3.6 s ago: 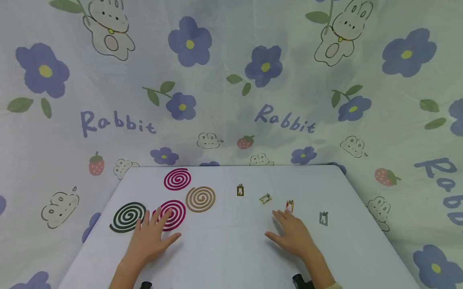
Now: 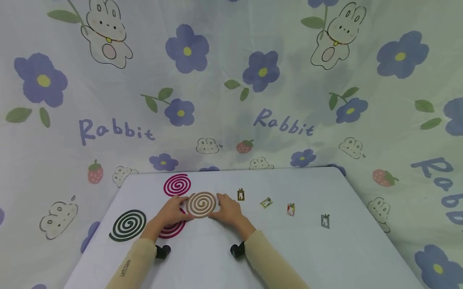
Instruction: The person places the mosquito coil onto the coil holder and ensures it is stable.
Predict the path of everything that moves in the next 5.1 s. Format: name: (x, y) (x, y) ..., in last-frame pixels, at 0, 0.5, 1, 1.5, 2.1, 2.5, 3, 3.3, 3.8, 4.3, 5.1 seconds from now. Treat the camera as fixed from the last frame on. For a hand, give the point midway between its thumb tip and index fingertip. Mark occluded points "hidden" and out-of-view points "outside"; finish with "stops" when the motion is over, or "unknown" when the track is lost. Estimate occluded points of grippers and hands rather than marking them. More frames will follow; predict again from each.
tan mosquito coil: (202, 204) (201, 204) (201, 205) (203, 203) (208, 200) (211, 200) (218, 201) (221, 202) (222, 205) (222, 202) (230, 203)
left hand: (185, 210) (185, 210) (186, 210) (187, 206) (189, 203) (192, 200) (199, 204) (203, 203) (207, 202) (207, 200) (216, 203)
right hand: (207, 207) (206, 210) (206, 209) (207, 206) (215, 200) (218, 200) (225, 195) (227, 195) (226, 194) (230, 197) (236, 199)

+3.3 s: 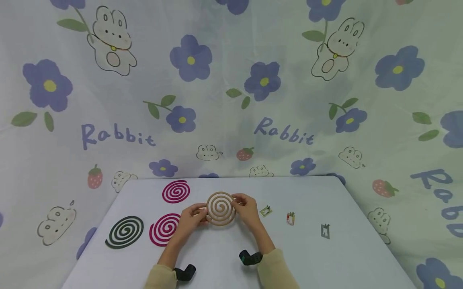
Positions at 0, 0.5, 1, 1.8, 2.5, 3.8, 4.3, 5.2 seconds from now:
tan mosquito coil: (221, 209) (221, 213) (222, 209) (230, 210) (235, 211) (236, 207) (236, 204) (237, 202)
left hand: (202, 210) (206, 208) (207, 207) (215, 210) (221, 211) (225, 207) (225, 203) (226, 202)
right hand: (227, 202) (226, 201) (230, 204) (235, 206) (237, 209) (235, 205) (235, 202) (236, 201)

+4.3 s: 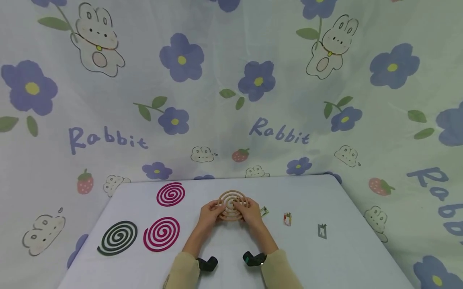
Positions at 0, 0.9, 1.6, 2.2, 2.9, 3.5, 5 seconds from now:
left hand: (220, 205) (221, 204) (224, 199) stops
right hand: (231, 204) (231, 203) (234, 198) stops

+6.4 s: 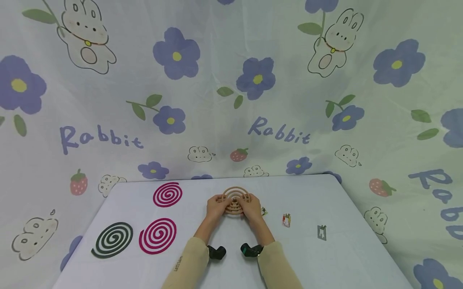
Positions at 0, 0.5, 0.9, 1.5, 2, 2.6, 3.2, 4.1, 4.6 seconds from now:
left hand: (225, 200) (225, 200) (225, 200) (224, 201) (224, 200) (223, 201) (216, 207) (208, 217) (198, 219)
right hand: (235, 200) (235, 200) (236, 200) (237, 201) (239, 202) (239, 205) (239, 210) (241, 214) (221, 223)

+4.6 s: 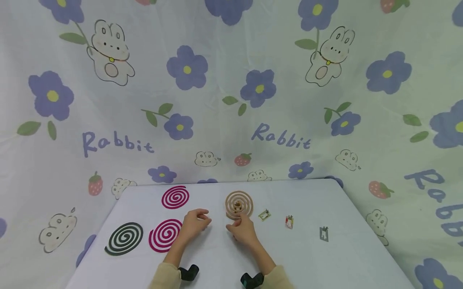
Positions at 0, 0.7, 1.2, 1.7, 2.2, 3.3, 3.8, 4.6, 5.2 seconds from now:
magenta mosquito coil: (166, 235) (166, 235) (166, 235) (166, 235) (166, 235) (166, 235) (167, 235) (169, 232) (176, 230)
left hand: (204, 219) (179, 229) (163, 238) (150, 242) (148, 246) (144, 248) (145, 248) (148, 240) (156, 234)
right hand: (226, 223) (198, 236) (189, 241) (184, 239) (179, 236) (175, 238) (174, 239) (174, 237) (181, 230)

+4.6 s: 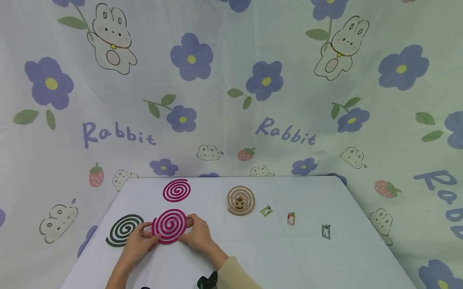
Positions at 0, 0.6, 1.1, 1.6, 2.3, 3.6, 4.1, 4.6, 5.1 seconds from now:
magenta mosquito coil: (170, 226) (177, 224) (186, 220) (194, 218) (210, 222) (229, 224) (236, 224) (242, 224) (246, 224)
left hand: (149, 234) (157, 228) (167, 223) (176, 220) (191, 223) (215, 221) (223, 220) (230, 220) (233, 220)
right hand: (175, 231) (183, 225) (193, 221) (202, 220) (217, 221) (235, 221) (242, 224) (248, 225) (249, 228)

